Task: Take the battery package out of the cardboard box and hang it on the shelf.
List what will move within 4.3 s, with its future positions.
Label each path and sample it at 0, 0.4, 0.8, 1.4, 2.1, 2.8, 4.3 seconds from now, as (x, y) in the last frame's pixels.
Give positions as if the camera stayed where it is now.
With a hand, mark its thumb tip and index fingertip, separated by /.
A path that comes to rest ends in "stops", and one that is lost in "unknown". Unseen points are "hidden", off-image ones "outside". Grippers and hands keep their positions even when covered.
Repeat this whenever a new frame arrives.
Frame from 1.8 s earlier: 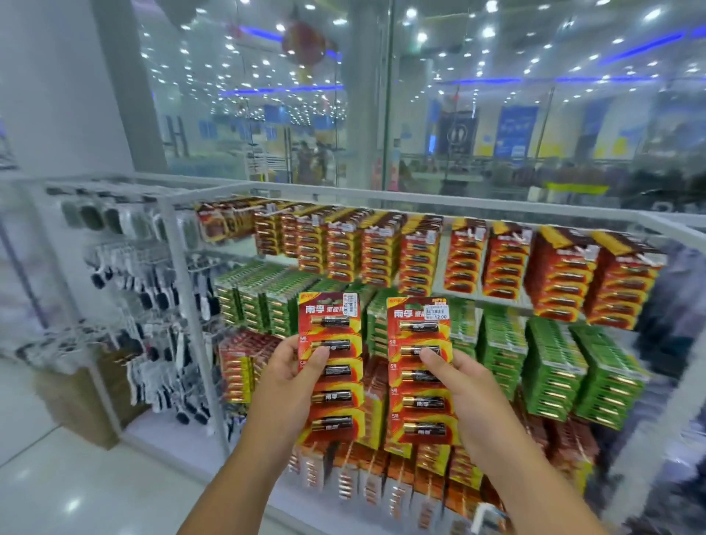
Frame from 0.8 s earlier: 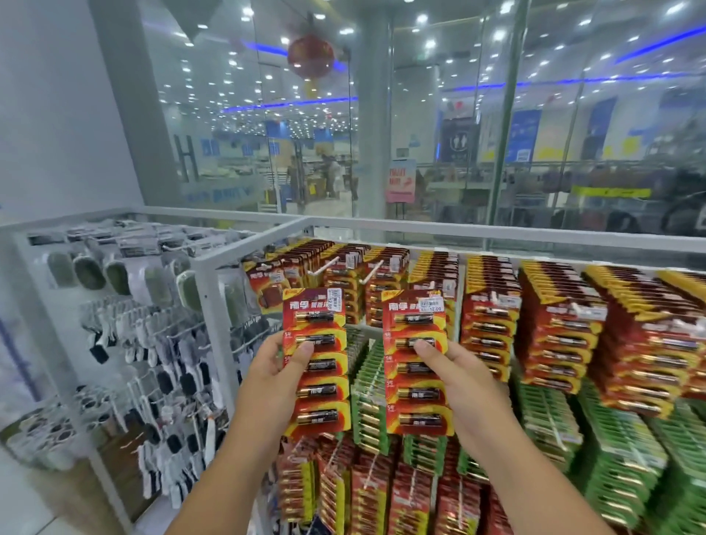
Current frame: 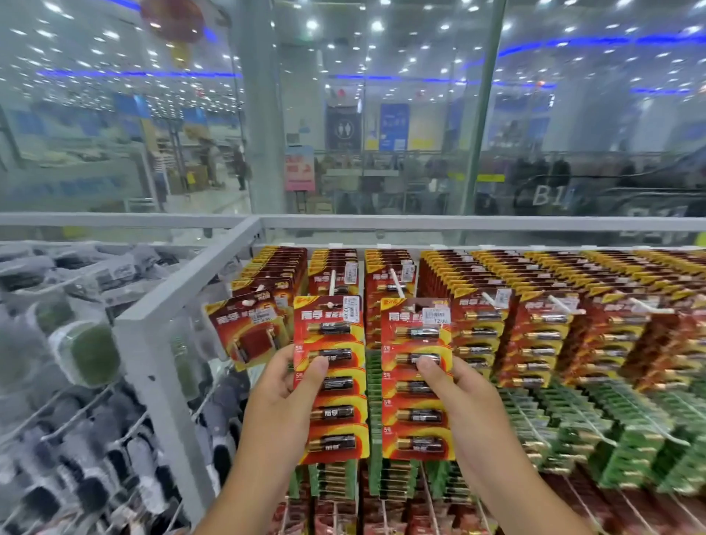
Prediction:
red and yellow battery pack: (331, 378) (332, 361) (333, 322) (336, 314) stops
red and yellow battery pack: (417, 378) (407, 361) (392, 323) (391, 317) stops
left hand: (324, 357)/(320, 345) (328, 332)/(319, 326) (327, 310)/(328, 307) (326, 328)/(308, 326) (402, 384)/(384, 363) outside outside
right hand: (420, 349)/(405, 344) (403, 332)/(401, 333) (395, 309)/(397, 308) (390, 319)/(394, 323) (480, 390)/(488, 376) outside outside

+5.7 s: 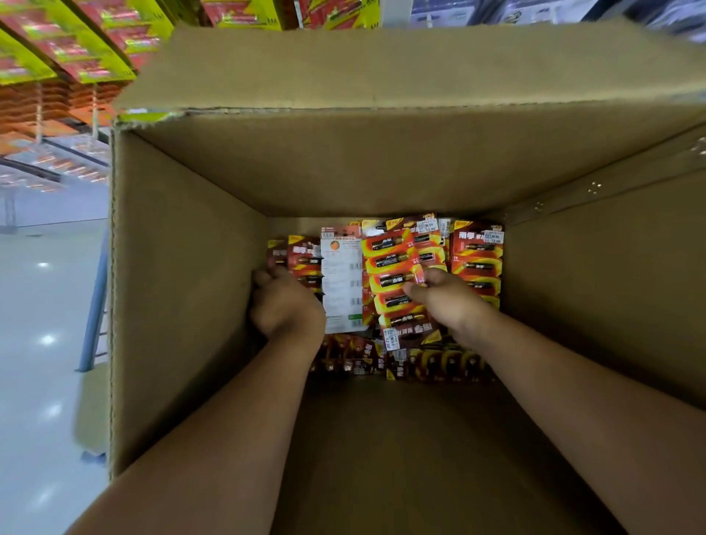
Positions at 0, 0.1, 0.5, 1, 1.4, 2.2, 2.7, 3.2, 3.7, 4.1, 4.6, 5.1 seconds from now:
red and yellow battery pack: (397, 285) (393, 286) (403, 299) (432, 376) hidden hidden hidden hidden hidden hidden hidden hidden
left hand: (304, 292)/(274, 274) (303, 292)/(279, 277) (290, 284)/(285, 276) (41, 312)/(51, 280) unknown
right hand: (404, 277)/(415, 266) (399, 277)/(409, 267) (403, 278)/(405, 275) (434, 373)/(436, 301) unknown

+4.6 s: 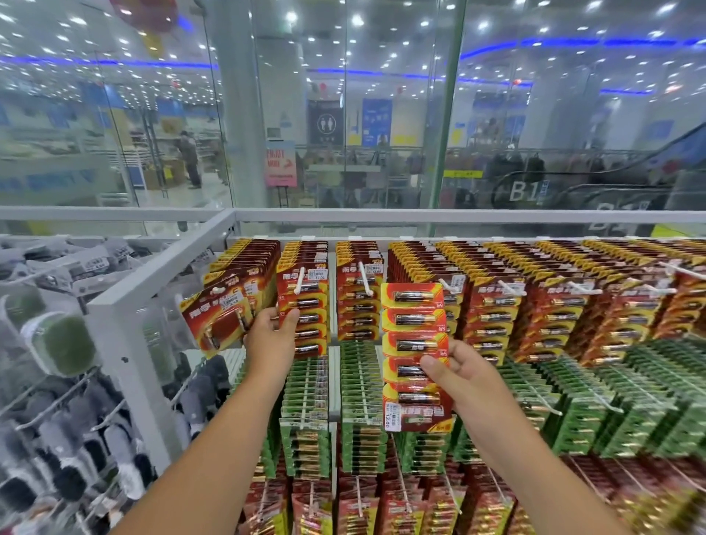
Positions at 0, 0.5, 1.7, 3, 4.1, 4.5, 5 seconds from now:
red and yellow battery pack: (303, 312) (333, 308) (333, 308) hidden hidden hidden hidden
red and yellow battery pack: (416, 357) (428, 369) (325, 349) (303, 318) (380, 350) hidden hidden
left hand: (294, 304)/(284, 308) (327, 328)/(325, 334) (303, 368)/(298, 362) (299, 328)/(296, 330) (561, 522)/(533, 483) outside outside
right hand: (421, 354)/(415, 344) (423, 365)/(416, 353) (408, 352)/(406, 335) (386, 359)/(386, 346) outside/(633, 517) outside outside

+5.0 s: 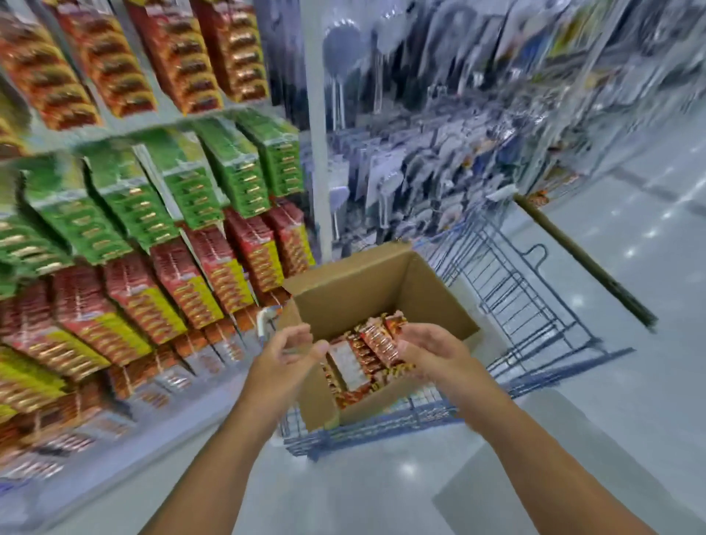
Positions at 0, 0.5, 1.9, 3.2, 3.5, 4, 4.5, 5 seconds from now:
red and yellow battery pack: hidden hidden (321, 374) (331, 317) (331, 282) (380, 258) (262, 307) outside
red and yellow battery pack: hidden hidden (353, 343) (374, 298) (394, 262) (450, 231) (380, 228) outside
left hand: (333, 339)/(314, 329) (358, 318)/(347, 316) (324, 381)/(308, 386) (326, 305)/(319, 307) (328, 265)/(323, 270) (371, 240)/(364, 238) (213, 289)/(204, 281) unknown
right hand: (399, 350)/(399, 336) (406, 303)/(407, 300) (335, 363)/(346, 349) (373, 288)/(371, 289) (394, 247)/(389, 251) (454, 207)/(441, 214) (371, 194)/(356, 204) outside

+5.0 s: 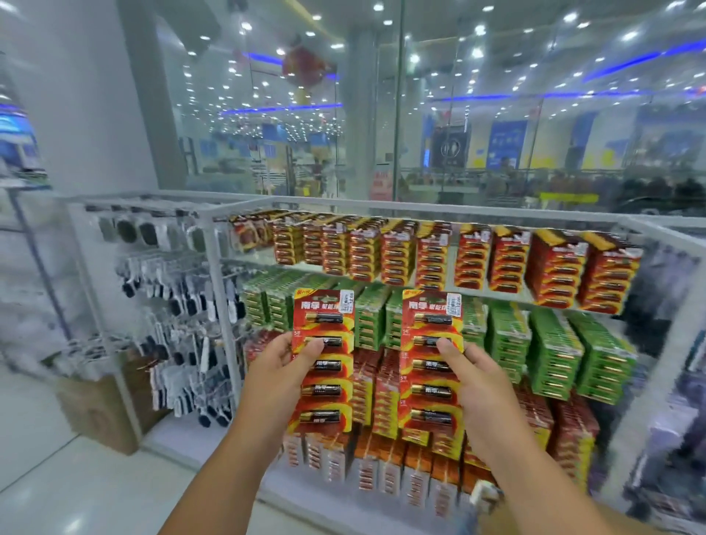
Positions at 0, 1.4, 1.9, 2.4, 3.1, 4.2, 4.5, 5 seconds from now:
red and yellow battery pack: (322, 361) (250, 246) (261, 245) (275, 238) (280, 240) hidden hidden hidden
red and yellow battery pack: (430, 363) (284, 251) (289, 251) (307, 243) (307, 240) hidden hidden hidden
left hand: (318, 339)/(321, 335) (244, 227)/(248, 235) (262, 233)/(265, 234) (274, 231)/(274, 233) (273, 244)/(270, 243) (342, 353)/(344, 344) (416, 451)/(420, 434) (554, 505)/(551, 493)
right hand: (440, 338)/(429, 342) (286, 237)/(290, 241) (289, 235)/(302, 242) (308, 237)/(315, 240) (302, 241)/(320, 243) (372, 387)/(389, 383) (468, 518)/(487, 514) outside

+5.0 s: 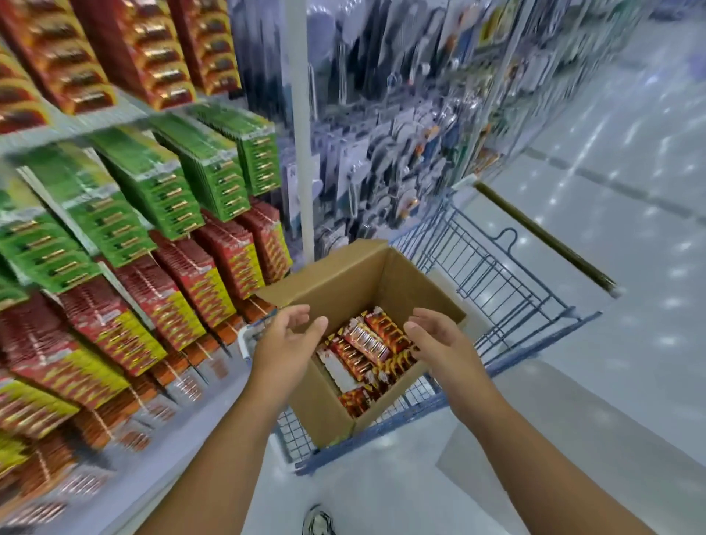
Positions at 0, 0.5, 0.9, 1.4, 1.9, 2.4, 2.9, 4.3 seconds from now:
red and yellow battery pack: hidden hidden hidden (346, 397) (338, 410) (340, 399) (349, 308) hidden
red and yellow battery pack: hidden hidden hidden (398, 357) (398, 362) (382, 346) (384, 286) outside
left hand: (322, 316)/(311, 307) (344, 305)/(332, 304) (362, 336)/(349, 339) (360, 385)/(350, 380) (354, 397)/(347, 393) (348, 390)/(350, 389) (326, 299)/(330, 300) unknown
right hand: (408, 319)/(411, 308) (393, 291)/(391, 287) (385, 322)/(384, 321) (392, 361)/(380, 356) (392, 367)/(383, 366) (379, 339)/(377, 339) (384, 272)/(378, 274) outside

